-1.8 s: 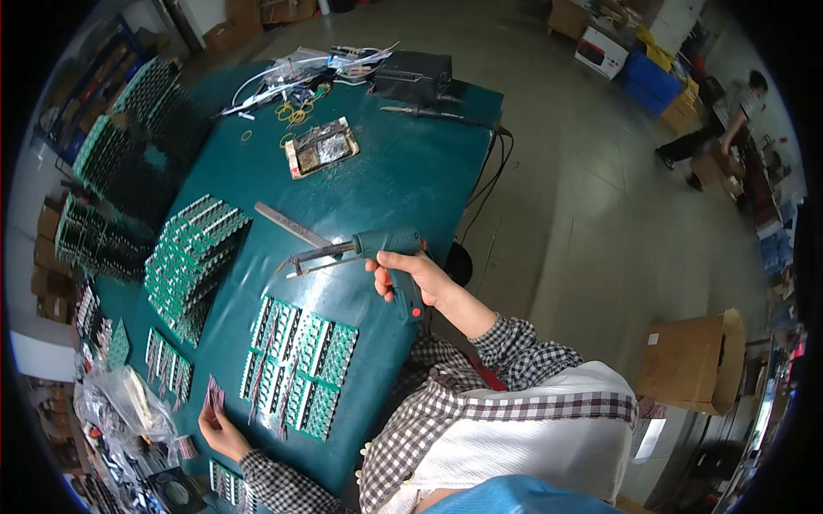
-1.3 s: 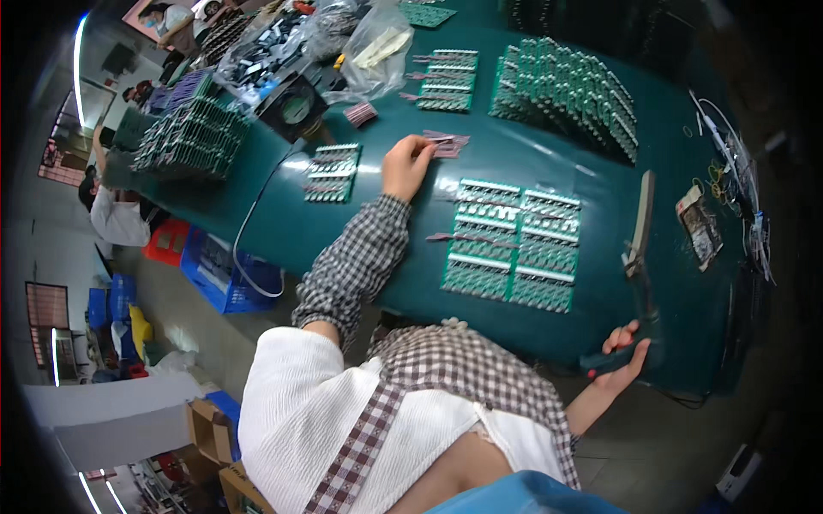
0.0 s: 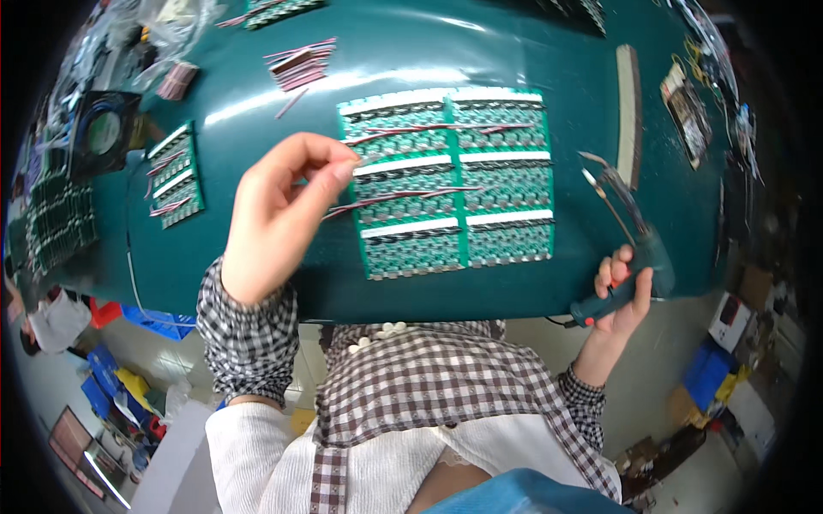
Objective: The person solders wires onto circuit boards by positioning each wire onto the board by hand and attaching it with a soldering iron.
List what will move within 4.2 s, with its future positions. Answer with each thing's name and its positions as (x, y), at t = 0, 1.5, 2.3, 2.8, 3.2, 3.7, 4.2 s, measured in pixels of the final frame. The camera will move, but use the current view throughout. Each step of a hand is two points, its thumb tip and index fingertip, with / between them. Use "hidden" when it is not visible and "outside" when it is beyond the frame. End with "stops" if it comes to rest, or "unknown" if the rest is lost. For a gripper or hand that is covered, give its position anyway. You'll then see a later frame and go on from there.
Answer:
teal soldering gun: (646, 251) (644, 264) (638, 264) (630, 264) (624, 267) stops
short red and white wire: (359, 159) (484, 189) (493, 191) stops
left hand: (350, 170)/(353, 164) (492, 187)/(489, 177) (498, 190)/(497, 184) stops
right hand: (652, 273)/(623, 251) (643, 295)/(625, 265) (634, 296)/(620, 268) (622, 298)/(613, 271) (612, 303)/(608, 272) (606, 304)/(607, 275) (597, 311)/(605, 289)

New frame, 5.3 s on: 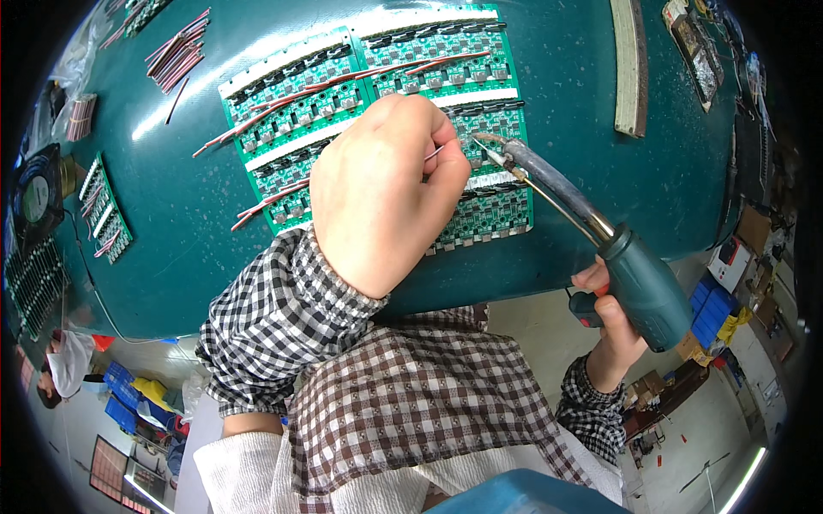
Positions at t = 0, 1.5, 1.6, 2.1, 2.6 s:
right hand: (586, 303)/(605, 251) (594, 303)/(601, 250) (593, 302)/(600, 254) (592, 301)/(601, 249) (589, 305)/(605, 269)

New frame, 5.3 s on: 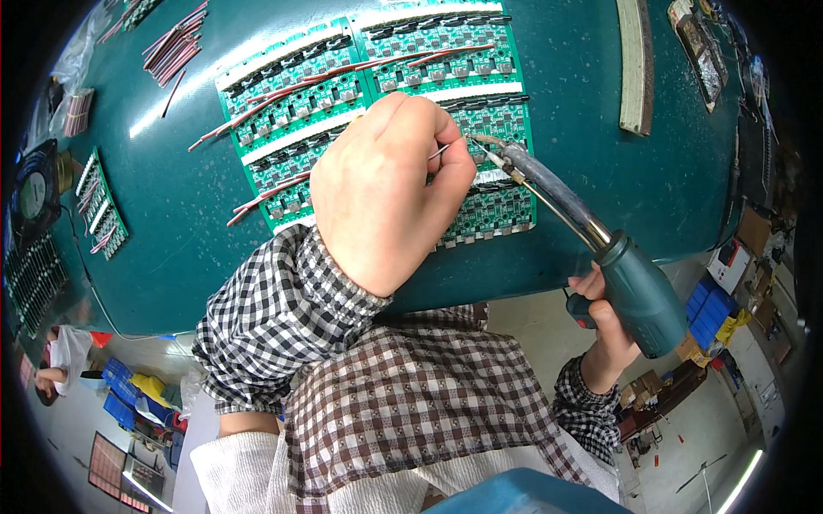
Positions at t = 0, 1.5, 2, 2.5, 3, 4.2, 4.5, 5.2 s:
teal soldering gun: (620, 256) (668, 185) (667, 172) (663, 168) (658, 162) (639, 197) (656, 182) (685, 208)
short red and white wire: (438, 152) hidden hidden hidden (439, 70) (451, 111) (454, 121) (454, 121)
short red and white wire: (174, 94) (174, 94) (174, 94) (174, 94) (174, 94) (174, 94) (204, 60) (415, 100)
left hand: (446, 144)/(440, 140) (472, 112)/(470, 94) (483, 115)/(472, 92) (475, 95)/(469, 78) (442, 97)/(427, 77) (302, 74)/(312, 52) (194, 73)/(183, 76) (377, 100)/(379, 84)
right hand: (572, 309)/(622, 247) (693, 175)/(664, 150) (670, 160)/(656, 122) (685, 157)/(654, 132) (668, 194)/(626, 161) (642, 245)/(589, 196) (661, 233)/(615, 190) (681, 247)/(646, 203)

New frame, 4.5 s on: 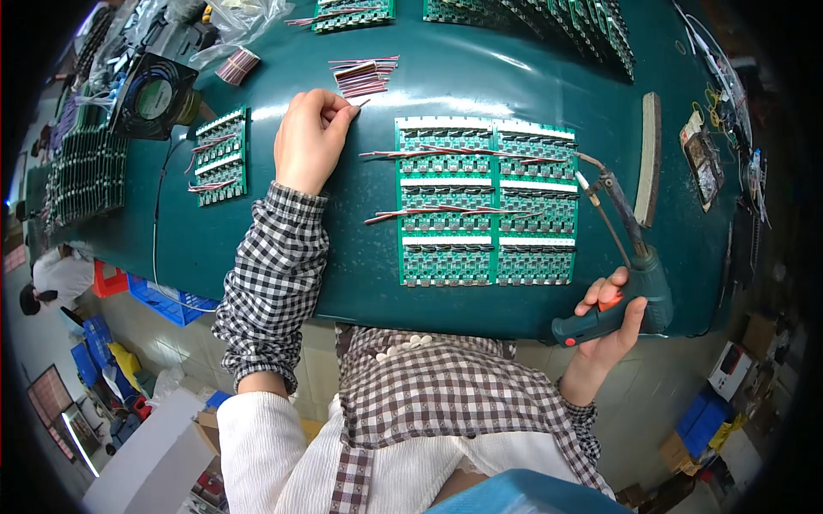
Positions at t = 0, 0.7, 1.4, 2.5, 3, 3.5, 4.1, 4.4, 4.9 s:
teal soldering gun: (646, 267) (667, 287) (668, 306) (645, 309) (643, 304) stops
short red and white wire: (359, 105) (513, 194) (551, 214) stops
left hand: (350, 111)/(339, 108) (495, 189)/(497, 180) (518, 223)/(550, 207) (513, 226)/(543, 213) stops
right hand: (647, 302)/(617, 274) (662, 313)/(640, 286) (663, 336)/(643, 303) (638, 337)/(629, 312) (635, 334)/(628, 309) (632, 333)/(625, 309) (623, 335)/(621, 310) stops

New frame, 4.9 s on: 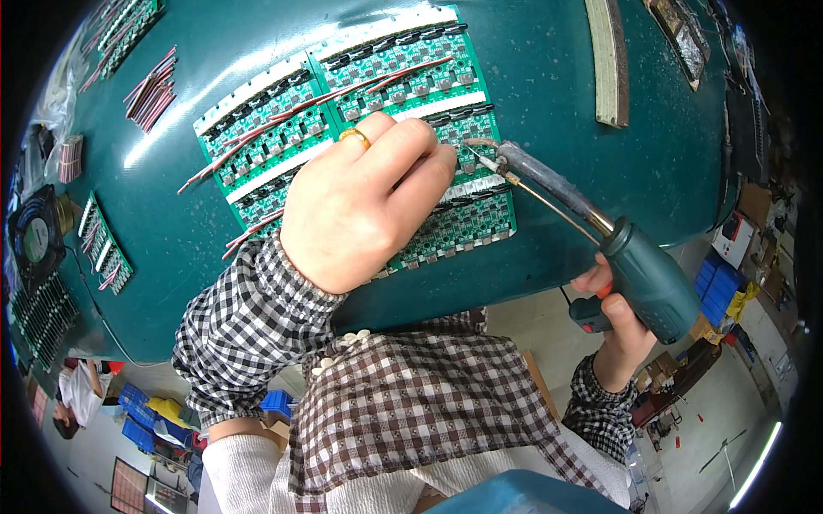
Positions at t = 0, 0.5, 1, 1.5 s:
right hand: (604, 300)/(603, 248) (608, 302)/(603, 250) (603, 300)/(602, 272) (598, 303)/(603, 269)

